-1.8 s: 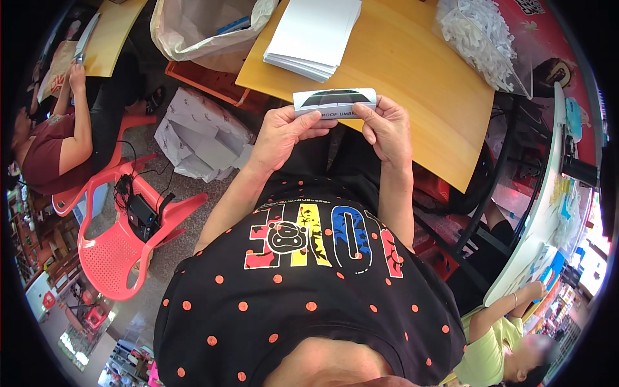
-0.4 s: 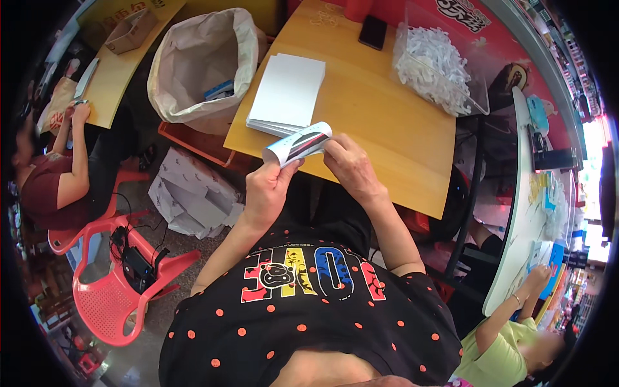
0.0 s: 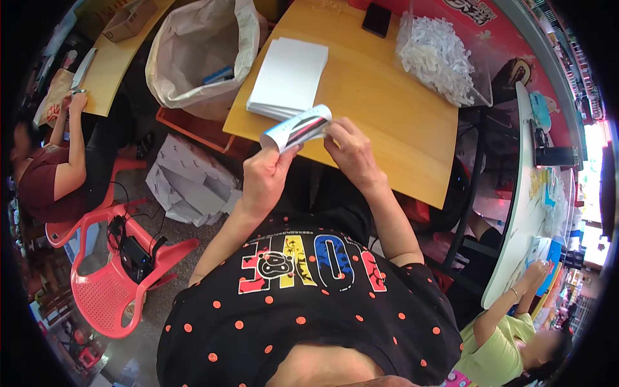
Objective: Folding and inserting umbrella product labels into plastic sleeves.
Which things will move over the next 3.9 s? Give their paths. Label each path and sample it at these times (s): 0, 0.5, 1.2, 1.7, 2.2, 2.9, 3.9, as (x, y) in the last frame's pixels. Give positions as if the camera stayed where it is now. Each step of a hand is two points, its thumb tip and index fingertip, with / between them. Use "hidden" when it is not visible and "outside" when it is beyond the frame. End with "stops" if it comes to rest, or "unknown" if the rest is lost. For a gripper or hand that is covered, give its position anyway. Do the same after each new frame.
umbrella product label: (296, 129) (297, 134) (297, 138) (287, 132) (259, 124) (229, 120) (260, 128)
left hand: (295, 148)/(291, 141) (289, 154)/(291, 142) (289, 160)/(291, 145) (280, 154)/(279, 141) (256, 149)/(255, 137) (208, 131)/(220, 124) (242, 134)/(252, 130)
right hand: (329, 137)/(329, 133) (341, 132)/(338, 130) (327, 140)/(328, 143) (329, 143)/(333, 136) (239, 196)/(233, 190) (267, 105)/(270, 102) (300, 121)/(299, 118)

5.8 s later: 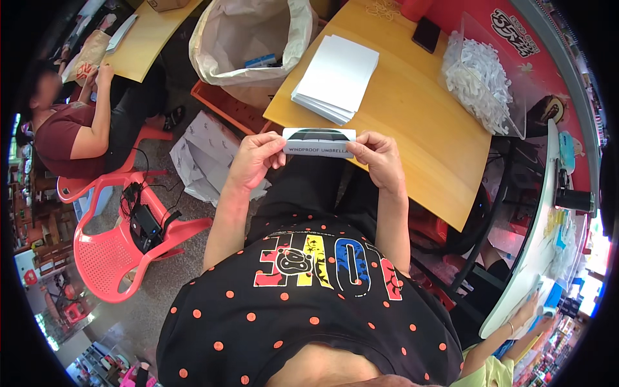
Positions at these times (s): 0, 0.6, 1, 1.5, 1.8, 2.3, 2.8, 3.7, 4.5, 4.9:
umbrella product label: (338, 74) (338, 74) (340, 69) (325, 110) (313, 136) (328, 153) (329, 144) (325, 141) (318, 141) (307, 137)
left hand: (282, 141)/(285, 147) (248, 93)/(245, 85) (266, 133)/(272, 129) (272, 101)/(301, 105) (298, 133)/(302, 112) (309, 160)/(323, 152) (305, 160)/(315, 155) (306, 150)/(313, 145) stops
right hand: (351, 145)/(350, 147) (347, 107)/(356, 82) (355, 110)/(353, 103) (368, 131)/(365, 124) (360, 162)/(358, 156) (357, 139)/(354, 139) (361, 139)/(362, 136) (354, 141)/(352, 136) (350, 143)/(350, 137) (349, 143)/(350, 135)

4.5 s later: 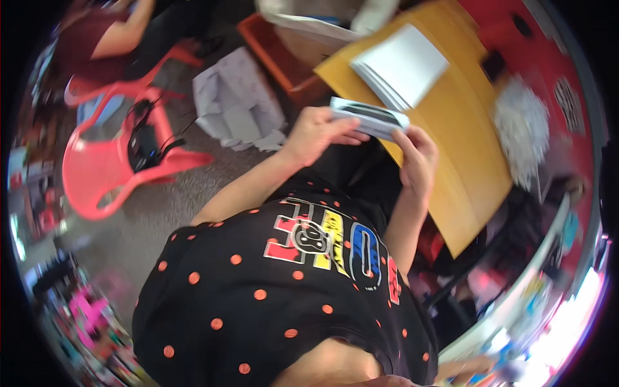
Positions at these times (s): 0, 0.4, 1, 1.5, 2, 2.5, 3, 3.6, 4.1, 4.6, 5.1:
umbrella product label: (368, 118) (362, 109) (391, 106) (387, 105) (377, 97) (368, 92) (369, 98) (310, 97) (124, 154) (111, 180) (143, 147)
left hand: (355, 121)/(363, 118) (353, 120)/(359, 118) (387, 133)/(369, 129) (382, 133)/(368, 126) (370, 122)/(359, 114) (368, 117)/(347, 117) (370, 122)/(351, 120) (302, 133)/(293, 135) (112, 172)/(116, 170) (112, 169)/(115, 166) (136, 159)/(139, 150)
right hand: (395, 132)/(396, 127) (396, 133)/(401, 125) (410, 130)/(415, 130) (408, 130)/(412, 128) (402, 124)/(405, 122) (397, 115)/(402, 118) (396, 118)/(401, 122) (340, 112)/(354, 118) (318, 151)/(322, 146) (344, 147)/(349, 144) (353, 154)/(354, 150)

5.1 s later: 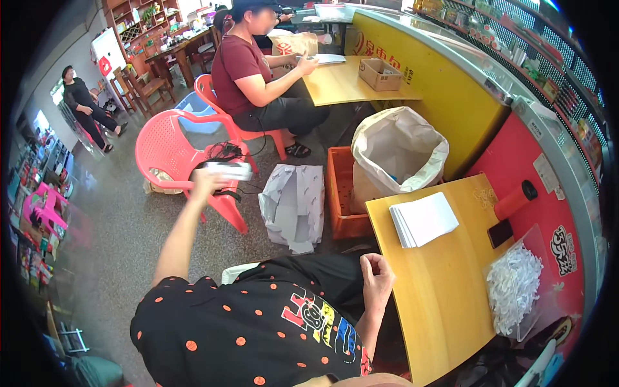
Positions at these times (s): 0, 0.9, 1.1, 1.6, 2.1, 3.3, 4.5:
umbrella product label: (227, 171) (389, 230) (397, 229) (409, 231) (395, 227) (398, 223) (389, 232)
left hand: (218, 172)/(223, 170) (376, 242)/(382, 232) (382, 238)/(388, 230) (393, 239)/(396, 231) (389, 234)/(376, 233) (386, 233)/(384, 226) (371, 236)/(379, 229)
right hand: (365, 259)/(367, 257) (398, 264)/(409, 256) (409, 257)/(416, 248) (417, 261)/(420, 257) (408, 253)/(410, 250) (408, 248)/(412, 245) (403, 257)/(400, 263)

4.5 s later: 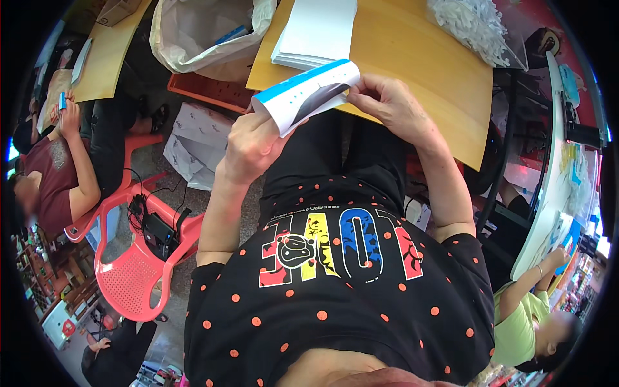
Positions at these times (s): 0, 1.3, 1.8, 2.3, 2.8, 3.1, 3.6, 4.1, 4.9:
umbrella product label: (307, 94) (315, 66) (303, 64) (313, 68) (320, 76) (319, 77) (324, 72) (307, 102) hidden
left hand: (296, 122)/(295, 110) (292, 76)/(302, 67) (279, 71)/(291, 65) (294, 75)/(306, 68) (302, 81)/(314, 77) (326, 86)/(308, 74) (308, 78)/(307, 75) (268, 108)/(271, 115) (271, 114)/(274, 106)
right hand: (350, 97)/(354, 102) (512, 2)/outside (353, 64)/(358, 61) (363, 62)/(362, 62) (348, 76)/(346, 68) (336, 77)/(341, 72) (348, 71)/(350, 72) (349, 90)/(348, 103) (339, 69)/(331, 59)

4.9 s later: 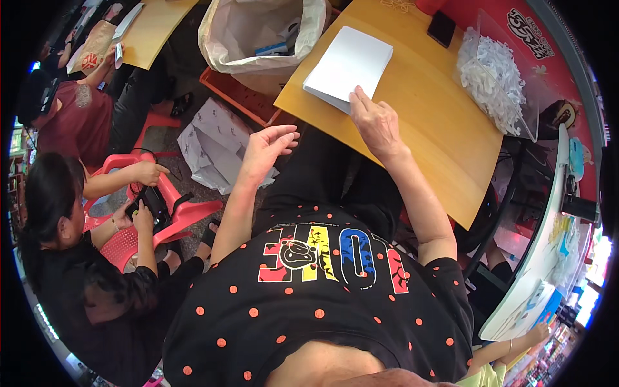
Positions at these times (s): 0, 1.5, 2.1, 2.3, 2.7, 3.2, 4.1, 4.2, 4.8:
umbrella product label: (349, 64) (350, 126) (342, 127) (339, 128) (336, 130) (333, 131) (329, 137) (328, 137) (329, 127)
left hand: (290, 135)/(294, 127) (294, 132)/(304, 119) (321, 143)/(329, 132) (320, 138)/(325, 132) (314, 134)/(321, 130) (313, 130)/(325, 131) (316, 139)/(321, 135) (315, 139)/(320, 135) (320, 140)/(320, 130)
right hand: (361, 109)/(357, 99) (376, 132)/(376, 128) (369, 132)/(375, 132) (366, 132)/(374, 132) (364, 132)/(368, 129) (365, 133)/(366, 129) (355, 135)/(354, 136) (355, 136)/(354, 137) (361, 146)/(363, 141)

